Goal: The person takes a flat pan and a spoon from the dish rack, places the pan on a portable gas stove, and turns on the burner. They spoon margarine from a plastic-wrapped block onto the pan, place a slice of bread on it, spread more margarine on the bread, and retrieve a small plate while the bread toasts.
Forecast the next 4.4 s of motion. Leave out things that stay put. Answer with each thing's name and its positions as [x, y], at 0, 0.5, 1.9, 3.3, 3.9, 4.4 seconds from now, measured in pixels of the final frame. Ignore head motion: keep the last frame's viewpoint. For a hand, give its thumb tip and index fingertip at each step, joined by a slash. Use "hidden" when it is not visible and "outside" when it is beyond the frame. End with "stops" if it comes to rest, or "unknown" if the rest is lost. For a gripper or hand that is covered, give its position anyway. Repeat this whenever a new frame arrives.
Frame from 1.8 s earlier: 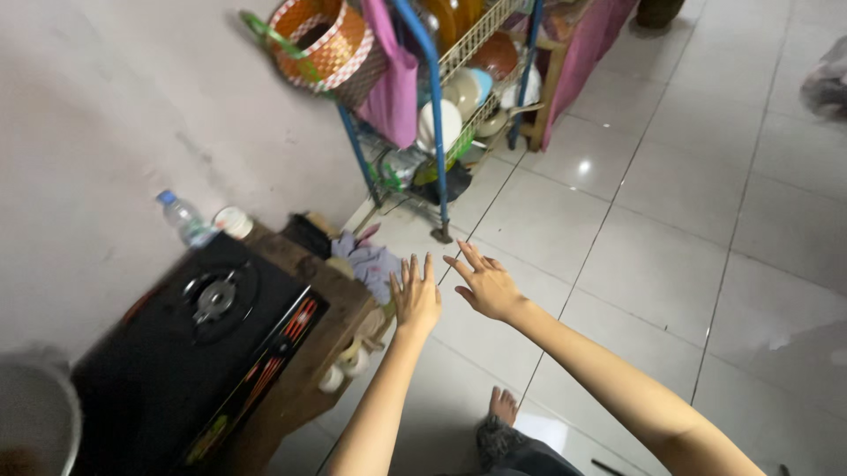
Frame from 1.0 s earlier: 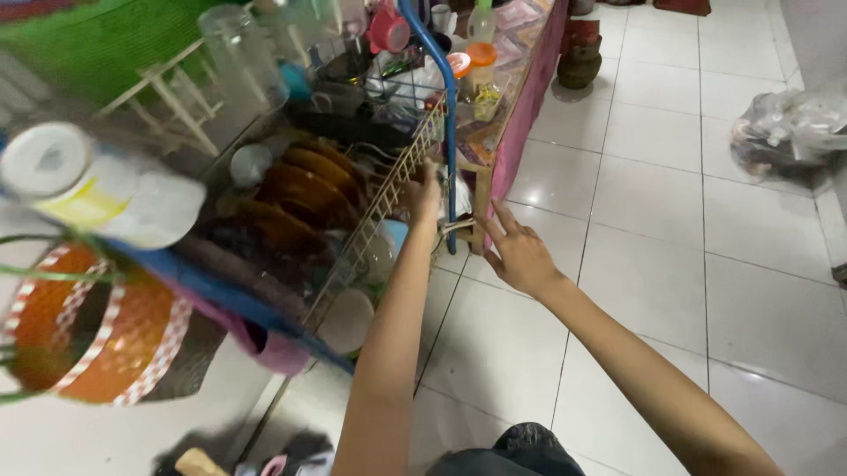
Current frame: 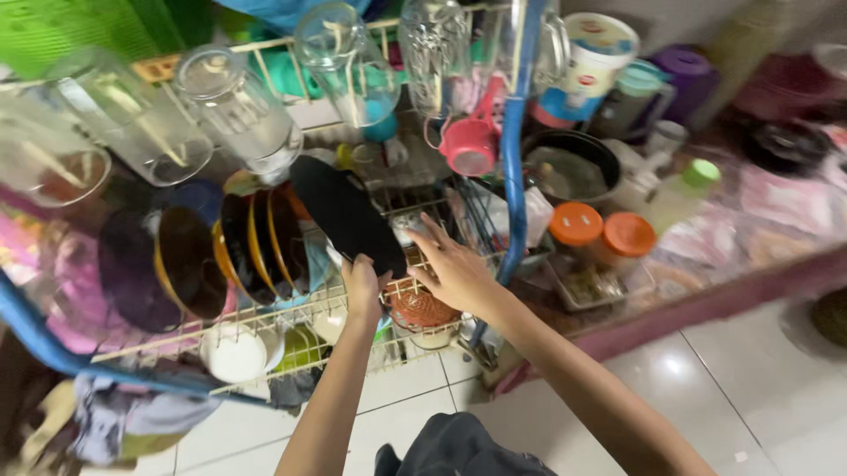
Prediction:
flat black two-handled pan: [347, 216] [349, 244] [507, 347] outside outside outside
left hand: [366, 257]/[362, 245] [362, 305]/[366, 303] [526, 447]/[496, 417] outside outside outside
right hand: [414, 271]/[412, 231] [506, 263]/[470, 232] [587, 83]/[567, 87] outside outside outside

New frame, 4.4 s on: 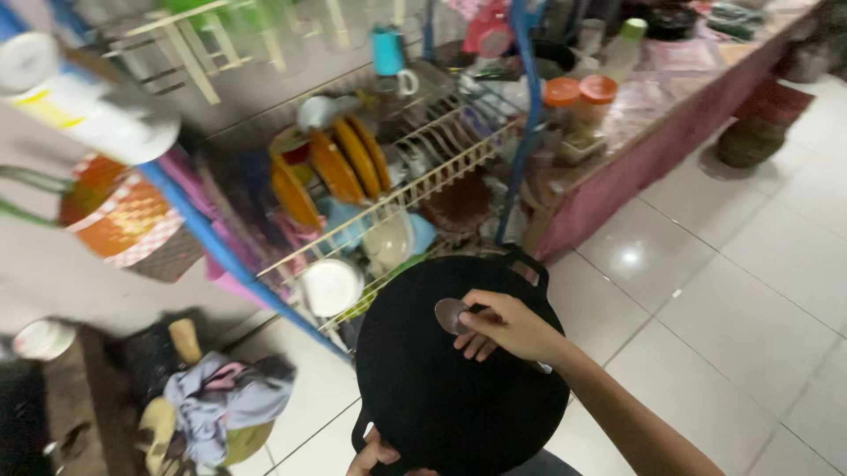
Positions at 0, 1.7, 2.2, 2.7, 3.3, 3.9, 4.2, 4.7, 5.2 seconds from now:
flat black two-handled pan: [461, 366] [571, 130] [574, 131] [578, 118] [559, 230] outside outside outside outside
metal spoon: [484, 333] hidden hidden outside [533, 197] outside outside outside outside
left hand: [387, 445]/[391, 417] [598, 208]/[568, 199] [609, 205]/[573, 208] [611, 197]/[578, 188] [626, 296]/[595, 291] outside outside outside outside
right hand: [462, 315]/[458, 321] outside unknown

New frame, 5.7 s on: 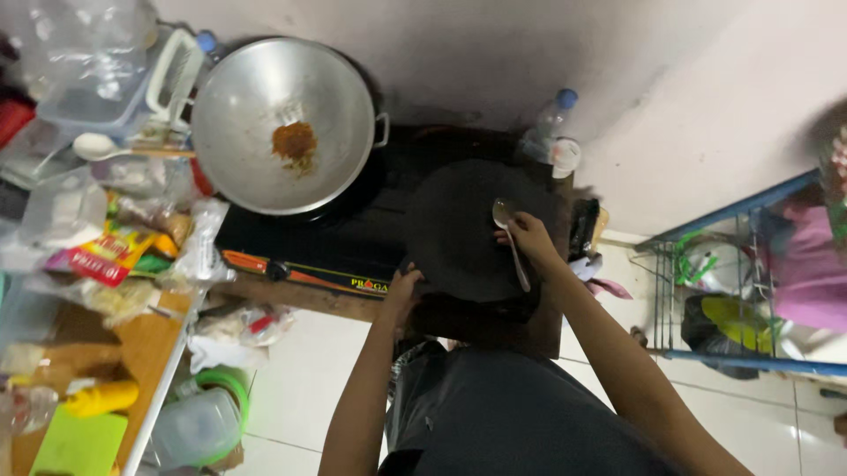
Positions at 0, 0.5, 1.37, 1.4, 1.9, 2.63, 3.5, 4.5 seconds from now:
flat black two-handled pan: [476, 230] [486, 215] [474, 210] stops
metal spoon: [511, 242] [512, 238] [502, 237] [500, 235] [360, 261] [162, 437] [151, 351] [142, 343]
left hand: [425, 272]/[419, 256] [429, 231]/[434, 223] [402, 218]/[407, 224] [398, 218]/[403, 223] [332, 249]/[347, 252] [122, 448]/[134, 436] [135, 339]/[159, 345] [143, 335]/[148, 336]
right hand: [501, 211]/[496, 206] [510, 204]/[511, 200] [496, 211]/[496, 211] [493, 210]/[493, 210] [336, 247]/[337, 239] [117, 459]/[117, 452] [129, 330]/[133, 325] [161, 323]/[155, 316]

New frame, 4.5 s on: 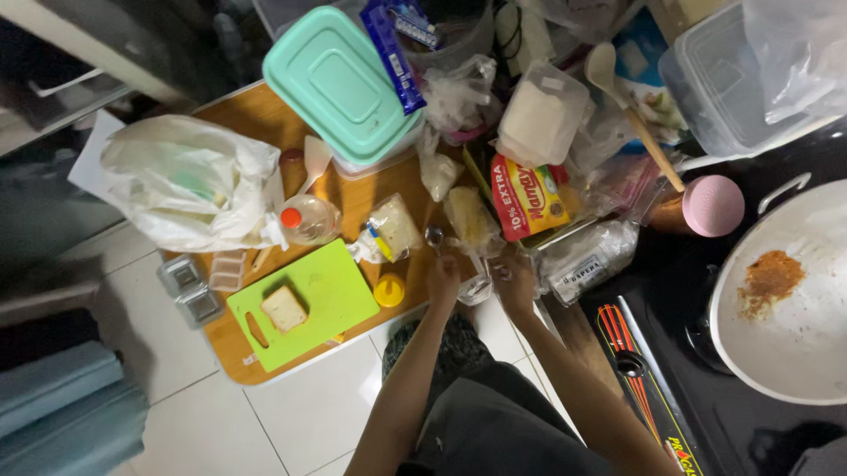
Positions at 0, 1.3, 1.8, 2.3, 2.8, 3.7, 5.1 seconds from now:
plastic-wrapped margarine: [472, 222] [460, 235] [542, 297] outside outside outside outside
metal fork: hidden hidden [545, 351] outside outside outside outside
left hand: [458, 253]/[454, 251] [429, 248]/[448, 248] [525, 256]/[566, 269] [657, 444]/outside [604, 454]/outside outside outside
right hand: [488, 267]/[489, 255] [483, 268]/[488, 271] [542, 354]/[550, 353] outside outside outside outside

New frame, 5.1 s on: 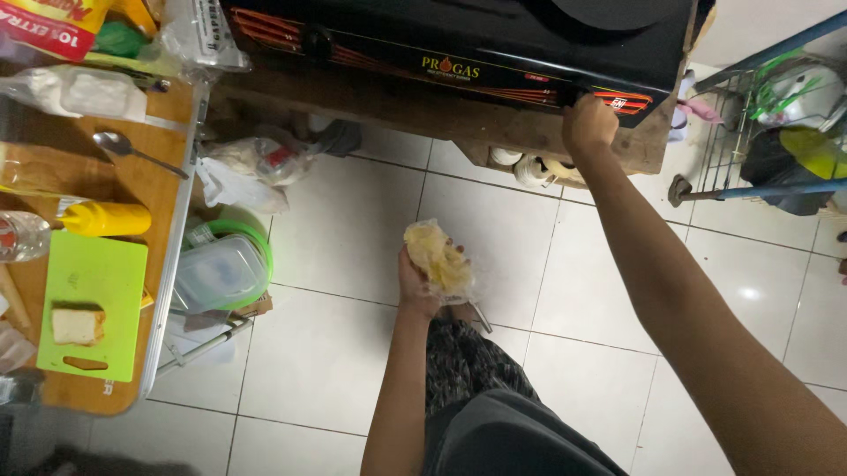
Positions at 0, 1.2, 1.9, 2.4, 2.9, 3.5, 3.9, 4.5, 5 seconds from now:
plastic-wrapped margarine: [439, 260] [600, 11] outside outside outside outside outside [583, 4] outside
metal fork: [478, 313] [583, 96] outside outside outside outside outside outside outside
black stove knob: [577, 99] hidden hidden [611, 57] stops
left hand: [407, 236]/[440, 225] outside outside outside outside outside outside outside outside
right hand: [558, 102]/[581, 105] outside [596, 4]/outside outside outside outside [627, 1]/outside outside outside

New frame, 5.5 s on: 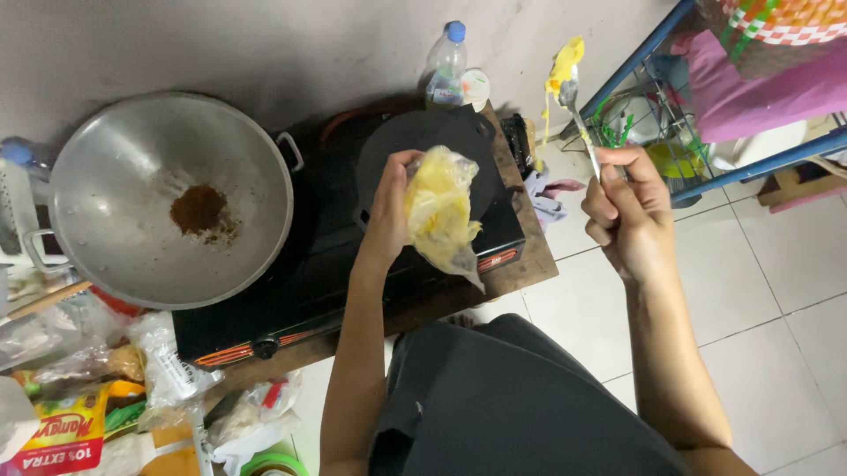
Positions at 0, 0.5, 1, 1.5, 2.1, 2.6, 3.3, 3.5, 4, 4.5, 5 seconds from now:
plastic-wrapped margarine: [442, 212] [491, 167] [518, 176] [498, 159] [508, 162] [494, 157] [456, 229] [447, 201] [452, 193] [436, 176] [421, 181]
metal fork: [582, 130] [679, 150] [717, 171] [547, 192] [528, 198] [532, 198] [478, 181] [470, 182] [476, 182] [482, 182] [447, 170]
left hand: [398, 165]/[423, 159] [413, 136]/[462, 117] [482, 170]/[477, 107] [450, 162]/[467, 111] [483, 169]/[456, 109] [455, 162]/[439, 115] [451, 219]/[443, 181] [447, 196]/[433, 187] [451, 185]/[438, 181] [436, 181]/[427, 170] [425, 193]/[423, 171]
right hand: [612, 169]/[600, 159] [710, 199]/[691, 190] [748, 230]/[732, 222] [589, 233]/[575, 222] [563, 236]/[549, 225] [571, 230]/[553, 221] [495, 192]/[490, 188] [488, 198]/[485, 194] [466, 210]/[465, 206] [497, 206]/[495, 200] [469, 191]/[467, 190]

